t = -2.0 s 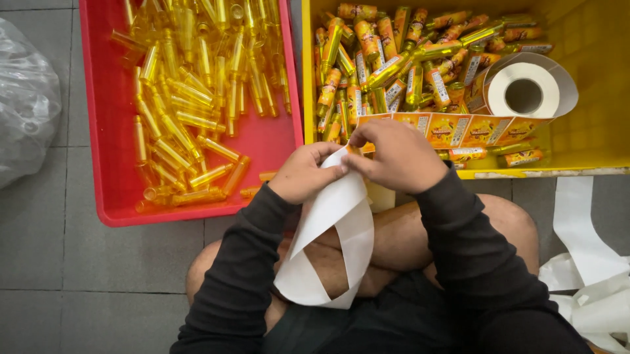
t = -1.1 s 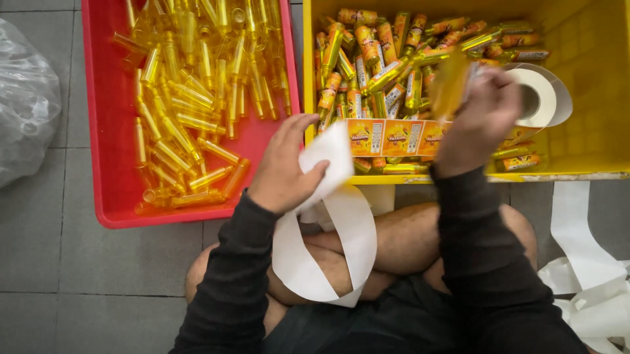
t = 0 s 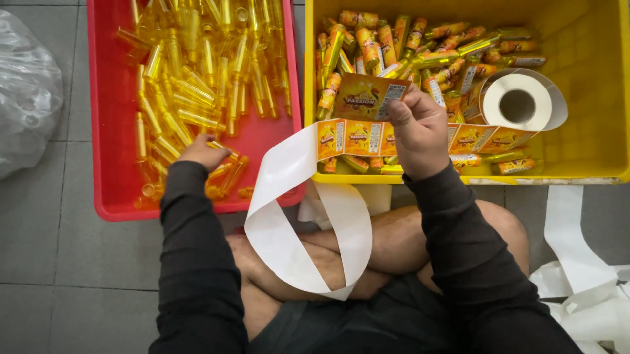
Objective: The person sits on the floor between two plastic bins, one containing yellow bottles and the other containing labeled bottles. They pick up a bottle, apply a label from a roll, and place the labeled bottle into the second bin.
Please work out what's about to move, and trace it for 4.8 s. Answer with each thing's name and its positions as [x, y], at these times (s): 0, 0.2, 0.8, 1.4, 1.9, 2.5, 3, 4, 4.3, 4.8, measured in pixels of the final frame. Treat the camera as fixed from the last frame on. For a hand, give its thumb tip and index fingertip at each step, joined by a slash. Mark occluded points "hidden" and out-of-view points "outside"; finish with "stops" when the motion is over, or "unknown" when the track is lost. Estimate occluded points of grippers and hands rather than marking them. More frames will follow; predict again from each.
yellow plastic bottle: [220, 149] [224, 143] [234, 126] [243, 109] [295, 120] [297, 128] [299, 122] [305, 128] [308, 128] [313, 130]
orange sticker label: [372, 98] [382, 97] [382, 90] [378, 85] [359, 109] [356, 130] [358, 128] [359, 137] [355, 138] [347, 143]
left hand: [229, 152]/[213, 141] [246, 170]/[238, 166] [239, 158]/[233, 159] [258, 130]/[228, 105] [304, 135]/[282, 98] [311, 134]/[304, 105] [303, 129]/[299, 104] [303, 138]/[289, 98] [305, 139]/[292, 98] [307, 148]/[301, 106]
right hand: [398, 102]/[400, 120] [404, 96]/[401, 114] [406, 90]/[402, 99] [381, 102]/[396, 84] [361, 125]/[364, 110] [360, 136]/[365, 127] [359, 142]/[370, 132] [362, 130]/[360, 128] [357, 132]/[353, 129] [344, 140]/[346, 136]

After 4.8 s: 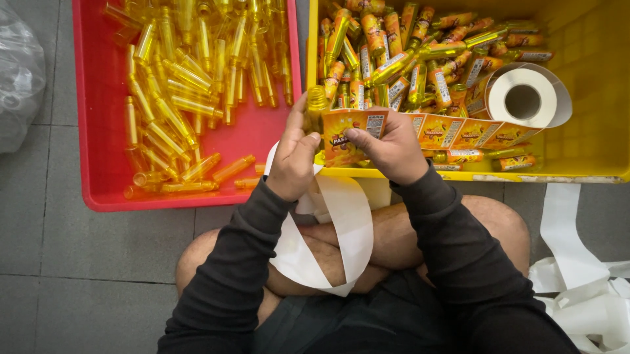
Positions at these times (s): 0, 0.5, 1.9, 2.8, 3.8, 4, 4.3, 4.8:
yellow plastic bottle: [316, 120] [319, 123] [326, 127] [325, 127] [340, 122] [339, 119] [331, 117] [326, 120]
orange sticker label: [353, 136] [352, 137] [352, 134] [347, 130] [352, 129] [348, 128] [344, 122] [342, 121]
left hand: [310, 140]/[305, 94] [316, 142]/[310, 93] [341, 155]/[324, 96] [349, 158]/[321, 96] [349, 155]/[338, 108] [343, 143]/[337, 109] [337, 138]/[330, 101] [327, 128]/[332, 105]
right hand: [351, 132]/[352, 128] [348, 133]/[352, 129] [349, 130]/[351, 126] [363, 116]/[363, 124] [361, 108]/[361, 119] [362, 107]/[361, 117] [359, 107]/[360, 117] [355, 102]/[355, 113]

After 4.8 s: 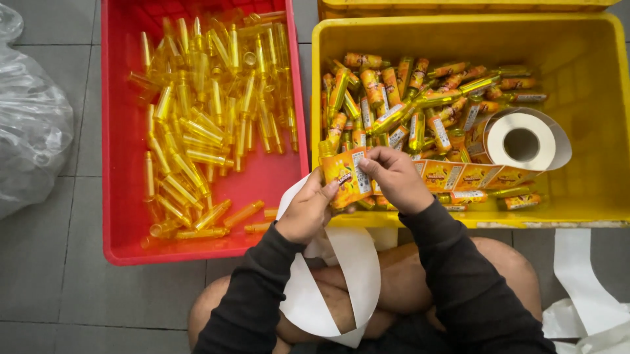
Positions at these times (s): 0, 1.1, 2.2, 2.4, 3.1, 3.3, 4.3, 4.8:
left hand: [333, 183]/[338, 161] [348, 200]/[346, 169] [353, 197]/[342, 159] [350, 198]/[344, 159] [347, 194]/[334, 155] [349, 197]/[339, 156] [358, 192]/[350, 166] [339, 169]/[340, 157]

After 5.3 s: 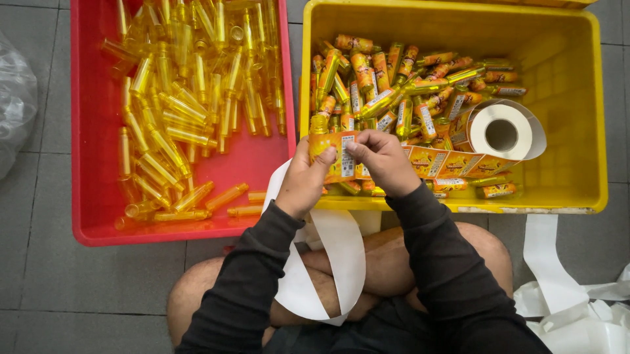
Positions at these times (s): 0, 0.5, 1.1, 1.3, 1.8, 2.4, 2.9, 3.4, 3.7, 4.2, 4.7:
yellow plastic bottle: [323, 149] [328, 151] [328, 153] [322, 155] [323, 148] [320, 149] [318, 147] [317, 148] [313, 149] [311, 147] [308, 151]
orange sticker label: [335, 155] [338, 156] [337, 158] [330, 162] [331, 151] [325, 150] [321, 151] [320, 149] [314, 150] [313, 148] [308, 152]
left hand: [329, 151]/[327, 140] [340, 171]/[331, 137] [338, 166]/[334, 141] [330, 152]/[329, 137] [331, 163]/[325, 134] [331, 171]/[322, 133] [321, 153]/[318, 131] [325, 159]/[314, 133] [316, 152]/[308, 131] [321, 159]/[311, 134] [320, 158]/[310, 143]
right hand: [346, 144]/[350, 154] [348, 142]/[352, 153] [346, 147]/[350, 158] [339, 155]/[342, 163] [339, 157]/[339, 143] [337, 162]/[339, 134] [332, 168]/[333, 139] [334, 162]/[337, 137] [331, 167]/[331, 140] [331, 167]/[332, 141] [327, 172]/[327, 147]

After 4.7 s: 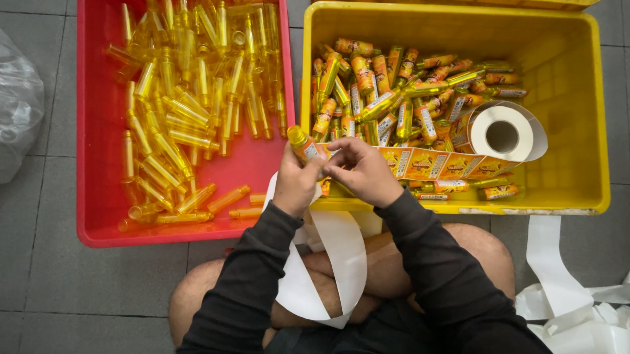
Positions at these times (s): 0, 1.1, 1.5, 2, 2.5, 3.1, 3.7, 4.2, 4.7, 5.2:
yellow plastic bottle: [308, 152] [302, 156] [303, 149] [304, 149] [293, 156] [295, 154] [298, 156] [302, 161] [301, 163] [334, 185]
orange sticker label: [309, 153] [305, 161] [304, 150] [306, 151] [297, 161] [296, 157] [302, 161] [307, 169] [307, 172] hidden
left hand: [320, 159]/[311, 145] [309, 143]/[309, 146] [317, 154]/[310, 145] [321, 155]/[312, 143] [300, 147]/[302, 150] [311, 151]/[304, 146] [304, 137]/[304, 150] [305, 145]/[308, 157] [311, 150]/[307, 161] [348, 191]/[343, 182]
right hand: [327, 173]/[327, 149] [322, 177]/[324, 153] [325, 173]/[329, 150] [325, 173]/[329, 153] [306, 178]/[314, 166] [317, 175]/[322, 159] [314, 180]/[323, 154] [358, 144]/[352, 141] [351, 151]/[345, 146] [338, 172]/[342, 150]

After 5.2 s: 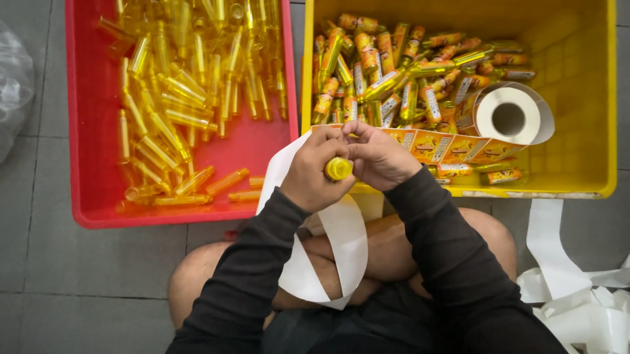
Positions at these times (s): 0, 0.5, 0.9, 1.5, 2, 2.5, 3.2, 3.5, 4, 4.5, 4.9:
yellow plastic bottle: [337, 165] [339, 173] [338, 180] [338, 180] [340, 184] [340, 181] [306, 139] [312, 139] [478, 33] [532, 60] [532, 60]
orange sticker label: hidden hidden hidden hidden hidden hidden hidden hidden [478, 33] [532, 60] [532, 60]
left hand: [351, 172]/[346, 162] [362, 175]/[349, 167] [362, 180]/[351, 174] [354, 172]/[347, 174] [362, 180]/[350, 176] [362, 173]/[351, 169] [321, 128]/[314, 125] [329, 129]/[315, 105] [322, 127]/[320, 122] [332, 146]/[332, 145] [332, 157]/[339, 162]
right hand: [341, 152]/[345, 130] [343, 154]/[345, 138] [350, 161]/[354, 146] [349, 163]/[354, 144] [354, 164]/[359, 147] [354, 159]/[360, 144] [343, 143]/[360, 136] [318, 172]/[321, 148] [318, 171]/[334, 150] [332, 198]/[344, 174] [334, 207]/[344, 185]

